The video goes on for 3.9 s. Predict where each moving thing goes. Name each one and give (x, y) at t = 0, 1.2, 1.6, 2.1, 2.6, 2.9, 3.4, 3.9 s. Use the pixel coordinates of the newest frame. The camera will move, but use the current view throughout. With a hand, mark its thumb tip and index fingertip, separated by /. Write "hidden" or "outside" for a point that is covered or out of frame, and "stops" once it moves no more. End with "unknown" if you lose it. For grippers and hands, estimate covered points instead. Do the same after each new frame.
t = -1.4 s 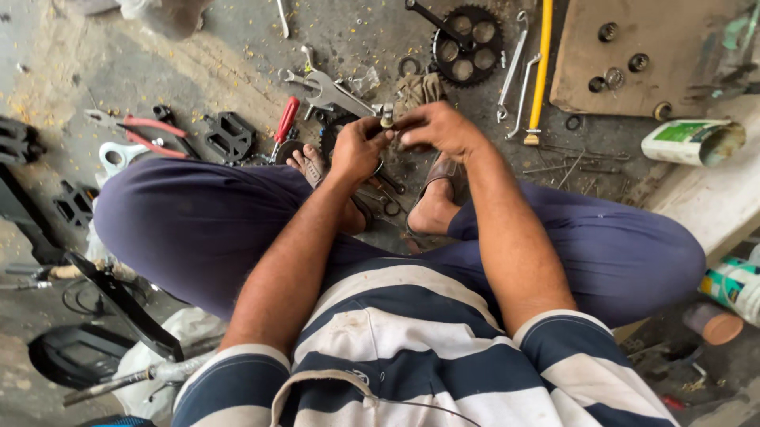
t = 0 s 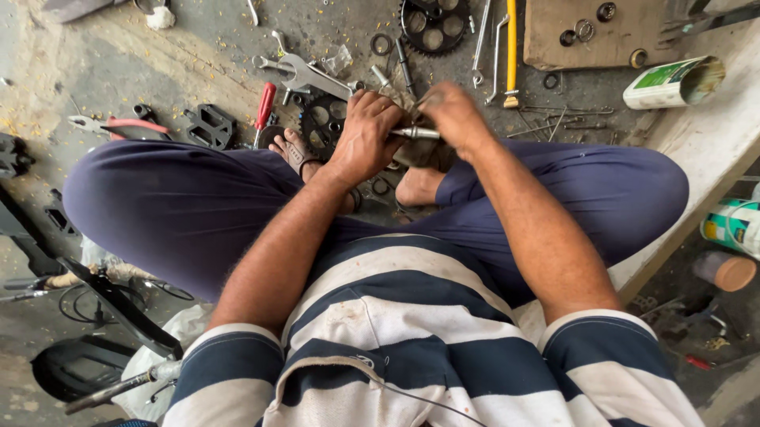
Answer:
steel axle spindle: (414, 133) (412, 103) (381, 71) (330, 115) (340, 97) (352, 121) (336, 114) (336, 107)
dirty olive rag: (422, 147) (424, 66) (397, 106) (368, 116) (370, 137) (374, 142) (383, 107) (385, 99)
left hand: (404, 139)/(403, 119) (406, 125)/(405, 126) (381, 79)/(395, 65) (268, 52)/(301, 55) (276, 33)/(322, 34) (288, 46)/(337, 44) (271, 43)/(315, 46) (234, 33)/(293, 13)
right hand: (421, 98)/(420, 93) (420, 109)/(418, 97) (393, 110)/(385, 92) (382, 121)/(367, 135) (362, 133)/(363, 129) (375, 128)/(364, 133) (357, 143)/(363, 130) (378, 138)/(372, 123)

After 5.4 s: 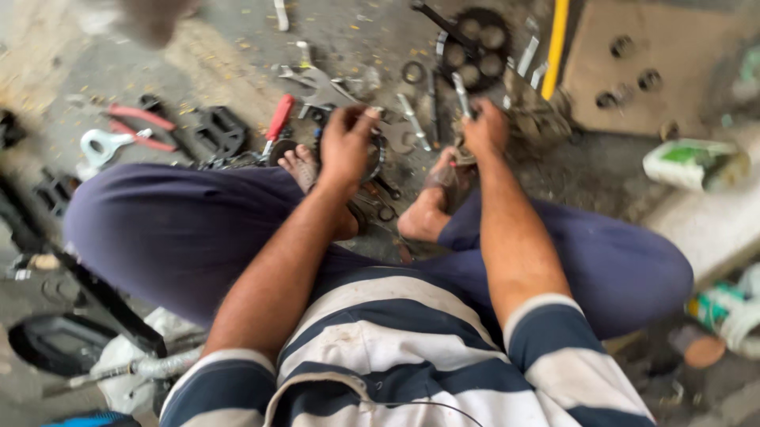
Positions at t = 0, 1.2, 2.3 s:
dirty olive rag: (531, 116) (492, 125) (492, 125)
bicycle fork with black mudguard: (152, 366) (152, 366) (122, 366)
left hand: (377, 106)/(371, 104) (23, 317)/(7, 313) (152, 349)/(151, 367)
right hand: (456, 104)/(470, 87) (384, 124)/(401, 105) (345, 100)/(353, 78)

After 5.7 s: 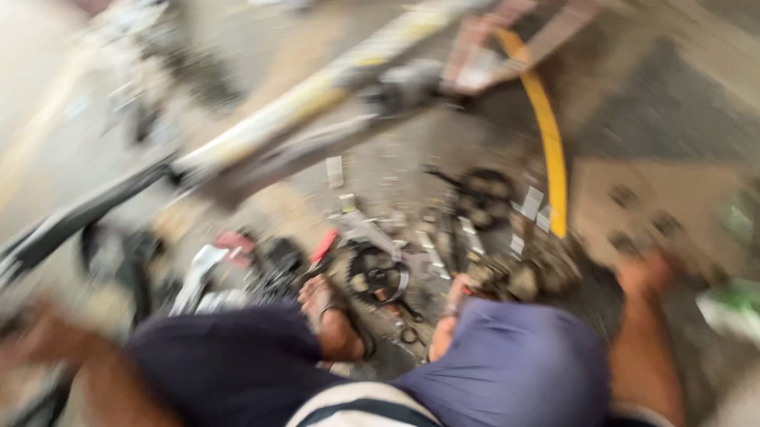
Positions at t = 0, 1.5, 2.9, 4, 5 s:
bicycle fork with black mudguard: (30, 255) (53, 316) (92, 285) (95, 290) (71, 286)
metal bearing ring: (645, 244) outside (97, 252) (67, 278) (64, 252)
left hand: (50, 268)/outside (93, 338)/(40, 346) (133, 316)/(82, 315) (131, 321)/(81, 315) (114, 314)/(63, 313)
right hand: (635, 235)/(650, 236) outside (114, 280)/(92, 269) (112, 283)/(85, 287) (126, 304)/(54, 276)

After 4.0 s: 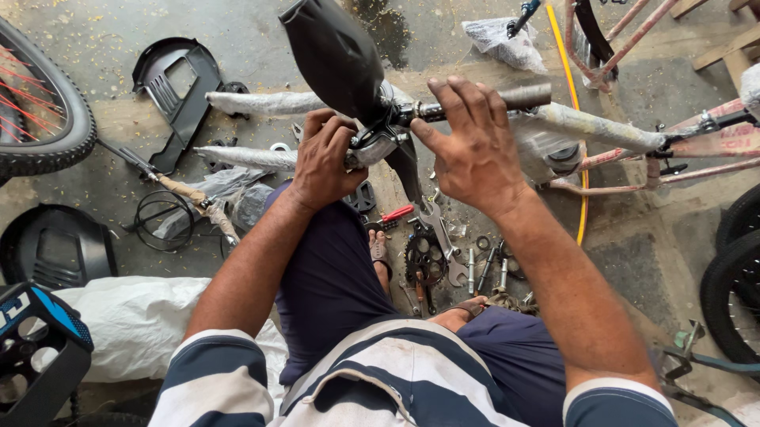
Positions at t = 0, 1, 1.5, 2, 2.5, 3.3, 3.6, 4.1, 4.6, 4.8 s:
bicycle fork with black mudguard: (375, 128) (367, 112) (367, 113) (367, 112) (368, 112) (383, 82) (444, 115) (473, 114) (480, 106) (472, 107)
plastic-wrapped pink bicycle frame: (623, 139) (623, 139) (623, 139) (623, 139) (623, 139) (687, 120) outside (753, 108) (693, 104) (694, 103)
metal bearing ring: (417, 111) (397, 91) (396, 90) (395, 90) (396, 89) hidden hidden hidden hidden hidden
left hand: (359, 166)/(354, 136) (361, 153)/(343, 125) (361, 150)/(343, 126) (362, 149)/(342, 127) (360, 150)/(341, 124) (392, 125)/(363, 90) (444, 150)/(429, 117) (470, 148)/(461, 118) (482, 141)/(470, 110) (475, 140)/(463, 110)
right hand: (449, 139)/(419, 126) (398, 154)/(414, 104) (422, 142)/(426, 100) (422, 145)/(436, 97) (400, 156)/(441, 102) (567, 95)/(625, 36) (665, 59)/outside (651, 60)/outside (567, 80)/(645, 11) (557, 83)/(632, 14)

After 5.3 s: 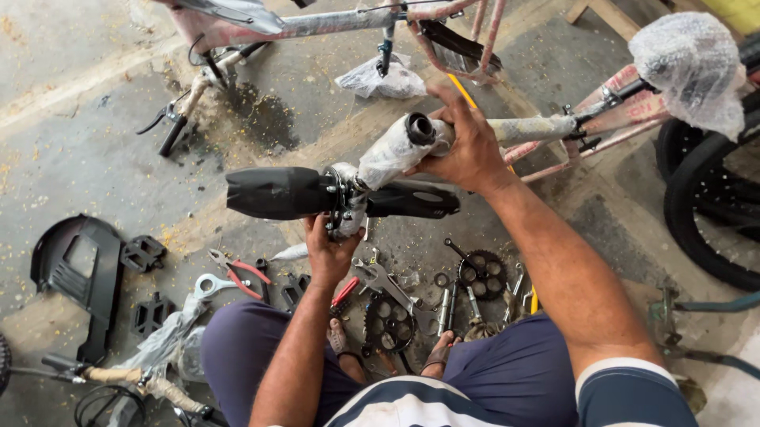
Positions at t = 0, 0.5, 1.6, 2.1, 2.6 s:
bicycle fork with black mudguard: (346, 198) (335, 209) (293, 219) (298, 216) (302, 214)
plastic-wrapped pink bicycle frame: (549, 128) (495, 145) (480, 169) (447, 166) (418, 163)
left hand: (363, 226)/(336, 201) (358, 235)/(326, 212) (352, 190)/(335, 165) unknown
right hand: (402, 169)/(432, 86) (373, 191)/(389, 122) (340, 190)/(348, 136) (369, 262)/(381, 239) (390, 289)/(391, 274)

